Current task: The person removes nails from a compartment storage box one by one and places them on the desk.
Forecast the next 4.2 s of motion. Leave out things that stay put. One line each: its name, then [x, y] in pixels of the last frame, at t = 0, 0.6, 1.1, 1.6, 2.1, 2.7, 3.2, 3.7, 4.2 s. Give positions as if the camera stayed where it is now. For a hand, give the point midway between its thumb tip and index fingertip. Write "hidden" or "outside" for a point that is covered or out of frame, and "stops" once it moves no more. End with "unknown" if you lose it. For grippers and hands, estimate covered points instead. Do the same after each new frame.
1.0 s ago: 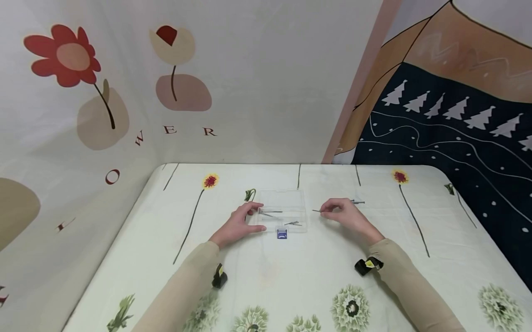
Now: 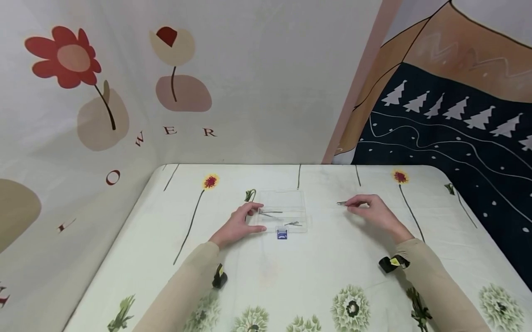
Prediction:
right hand: [340, 207] [348, 206] [349, 205] [350, 202] [342, 201] [319, 205] [306, 206] [294, 205] [280, 211]

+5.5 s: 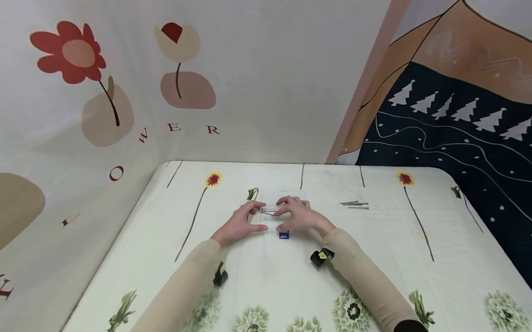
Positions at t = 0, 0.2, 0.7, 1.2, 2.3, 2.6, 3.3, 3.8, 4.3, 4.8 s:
long steel nail: [271, 211] [271, 211] [271, 211] [276, 212] [293, 207] [300, 210] [315, 216] [326, 215] [339, 211] [351, 210]
right hand: [268, 223] [267, 225] [268, 222] [268, 215] [287, 209] [293, 211] [309, 217] [321, 216] [335, 214] [345, 211]

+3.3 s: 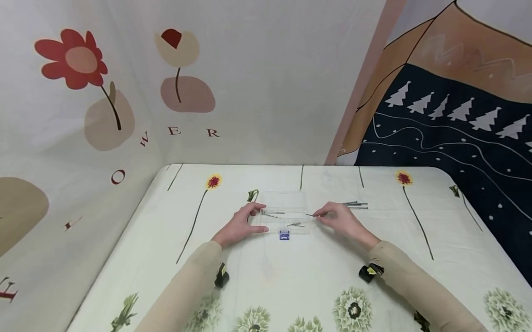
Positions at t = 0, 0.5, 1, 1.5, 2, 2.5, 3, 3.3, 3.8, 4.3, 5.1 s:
long steel nail: [314, 216] [326, 215] [338, 211] [350, 210] stops
right hand: [309, 218] [321, 217] [334, 214] [345, 211] [348, 209] [347, 205] [337, 203] [327, 202] [311, 203] [294, 207] [271, 216]

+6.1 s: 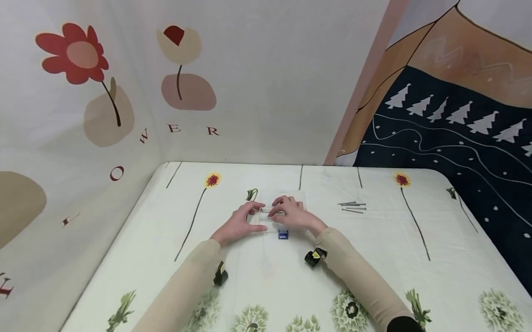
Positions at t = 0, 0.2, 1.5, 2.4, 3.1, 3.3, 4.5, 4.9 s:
long steel nail: [271, 216] [272, 215] [277, 210] [299, 209] [318, 213] [324, 214] [351, 211] [353, 209]
right hand: [264, 218] [264, 219] [269, 211] [290, 210] [311, 214] [315, 215] [345, 212] [347, 210]

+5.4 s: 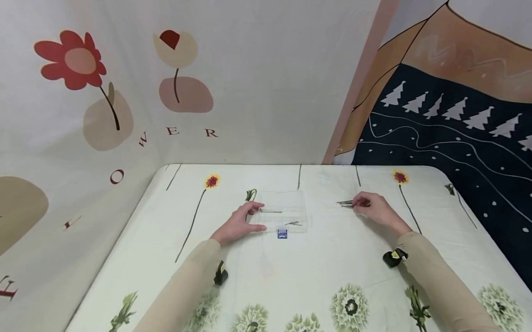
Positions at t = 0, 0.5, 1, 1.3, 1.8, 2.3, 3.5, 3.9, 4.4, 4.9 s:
right hand: [347, 207] [345, 202] [326, 205] [314, 207] [299, 207] [288, 209] [263, 215] stops

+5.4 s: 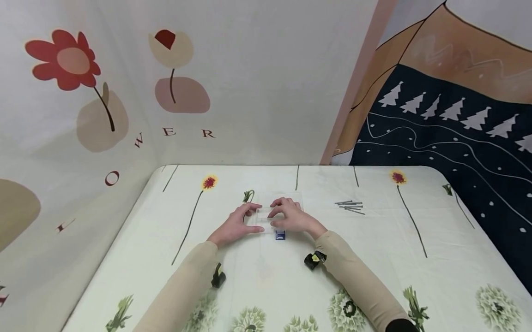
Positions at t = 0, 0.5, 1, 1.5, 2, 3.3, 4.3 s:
long steel nail: [270, 219] [272, 218] [273, 218] [272, 218] [275, 217] [290, 206] [330, 208]
right hand: [263, 223] [265, 222] [265, 222] [266, 222] [265, 222] [280, 207] [319, 209]

